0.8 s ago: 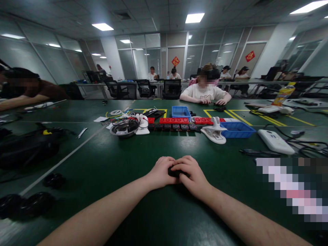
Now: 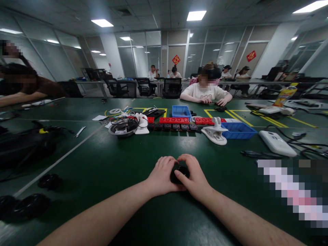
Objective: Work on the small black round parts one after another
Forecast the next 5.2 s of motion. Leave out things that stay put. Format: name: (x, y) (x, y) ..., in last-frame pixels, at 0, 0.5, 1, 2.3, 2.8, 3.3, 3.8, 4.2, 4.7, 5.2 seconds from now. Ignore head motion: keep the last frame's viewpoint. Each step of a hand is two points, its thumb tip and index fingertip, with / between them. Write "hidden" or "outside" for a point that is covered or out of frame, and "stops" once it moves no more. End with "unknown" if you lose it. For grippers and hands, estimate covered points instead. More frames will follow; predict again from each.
black round ring nut: (181, 172) (181, 170) (176, 175) (175, 175) (181, 172) (181, 172) (176, 178) (181, 174) (181, 171) (177, 176)
left hand: (185, 189)/(180, 165) (181, 184)/(178, 171) (180, 186)/(180, 174) (180, 186)/(179, 178) (186, 195)/(180, 167) (182, 187)/(180, 173) (180, 192)/(181, 176) (187, 194)/(180, 168) (182, 185)/(178, 174) (180, 187)/(179, 175)
right hand: (177, 170)/(178, 163) (177, 170)/(178, 167) (183, 178)/(177, 182) (184, 176)/(177, 184) (175, 172)/(179, 167) (174, 173)/(178, 171) (183, 181)/(177, 183) (175, 173)/(176, 168) (175, 171)/(179, 168) (183, 178)/(176, 178)

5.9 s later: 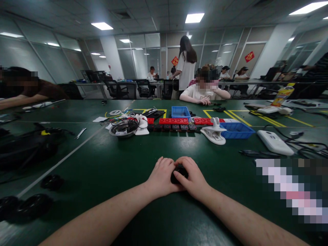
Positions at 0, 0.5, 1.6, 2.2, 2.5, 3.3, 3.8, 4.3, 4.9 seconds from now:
left hand: (183, 186)/(178, 168) (181, 185)/(179, 170) (185, 188)/(179, 169) (180, 187)/(181, 172) (182, 190)/(181, 172) (187, 191)/(179, 170) (181, 187)/(179, 174) (184, 189)/(181, 166) (183, 185)/(177, 173)
right hand: (175, 171)/(175, 168) (175, 172)/(176, 170) (174, 170)/(178, 167) (179, 175)/(173, 172) (181, 178)/(173, 179) (173, 173)/(179, 170) (182, 176)/(176, 176) (177, 173)/(174, 172) (174, 172)/(178, 168)

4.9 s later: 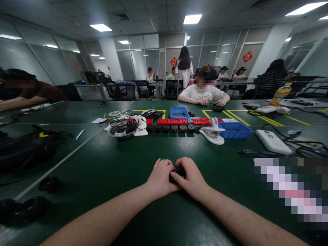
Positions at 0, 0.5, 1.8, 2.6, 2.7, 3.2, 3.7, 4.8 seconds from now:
left hand: (181, 186)/(176, 173) (177, 187)/(179, 174) (180, 188)/(179, 172) (182, 191)/(181, 168) (184, 191)/(180, 167) (181, 186)/(177, 171) (179, 188)/(178, 176) (182, 187)/(176, 170)
right hand: (173, 172)/(176, 169) (175, 175)/(174, 173) (172, 173)/(174, 171) (175, 174)/(172, 169) (174, 173)/(174, 168) (172, 172)/(176, 170) (181, 177)/(171, 177) (173, 172)/(176, 169)

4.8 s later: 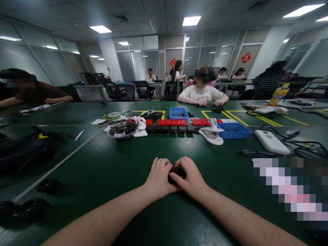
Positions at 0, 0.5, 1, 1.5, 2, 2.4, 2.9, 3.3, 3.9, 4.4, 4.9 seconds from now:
left hand: (181, 188)/(175, 171) (179, 187)/(179, 173) (183, 189)/(178, 168) (183, 189)/(175, 171) (179, 186)/(175, 172) (179, 189)/(177, 176) (182, 191)/(178, 168) (186, 197)/(176, 169) (182, 187)/(175, 173) (178, 188)/(176, 176) (183, 194)/(180, 168)
right hand: (172, 173)/(175, 170) (177, 174)/(172, 173) (174, 171)/(172, 169) (171, 173)/(176, 170) (172, 174)/(175, 171) (176, 177)/(170, 175) (176, 173)/(172, 169) (175, 169)/(174, 167) (172, 172)/(174, 171) (176, 176)/(172, 176) (175, 172)/(173, 169)

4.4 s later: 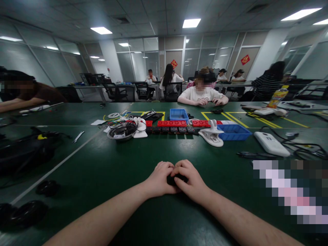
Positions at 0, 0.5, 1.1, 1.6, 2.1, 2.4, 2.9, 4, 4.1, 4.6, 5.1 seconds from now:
left hand: (178, 190)/(176, 178) (184, 197)/(180, 170) (183, 192)/(176, 176) (178, 191)/(177, 181) (184, 196)/(179, 171) (184, 195)/(177, 175) (177, 190)/(179, 179) (178, 189)/(177, 176) (178, 190)/(178, 178) (182, 191)/(178, 172) (180, 190)/(176, 175)
right hand: (177, 178)/(172, 178) (175, 174)/(173, 171) (172, 175)/(177, 173) (175, 178)/(173, 182) (173, 176)/(175, 172) (171, 177)/(177, 174) (178, 180)/(173, 181) (175, 177)/(174, 175) (178, 180)/(173, 179) (175, 174)/(175, 172) (173, 175)/(175, 173)

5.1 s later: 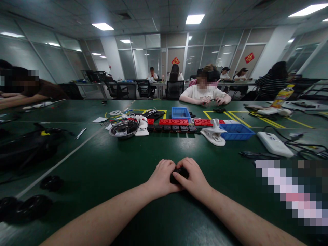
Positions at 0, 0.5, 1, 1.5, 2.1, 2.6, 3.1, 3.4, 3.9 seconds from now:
black round ring nut: (180, 173) (176, 178) (175, 177) (180, 174) (173, 176) (177, 176) (188, 160) (187, 166) hidden
black round threaded fitting: (174, 180) (173, 181) (172, 180) (175, 182) (168, 178) (172, 180) (175, 170) (175, 170) (169, 172)
left hand: (182, 187)/(178, 173) (180, 189)/(179, 180) (181, 189)/(179, 174) (184, 188)/(179, 173) (175, 190)/(179, 180) (179, 189)/(178, 175) (180, 180)/(171, 162) (178, 184)/(167, 155) (177, 189)/(169, 156)
right hand: (175, 172)/(177, 171) (183, 180)/(177, 185) (183, 180)/(177, 185) (173, 173)/(180, 171) (181, 186)/(173, 191) (175, 178)/(178, 173) (188, 164)/(187, 159) (186, 167)/(183, 154) (174, 176)/(168, 166)

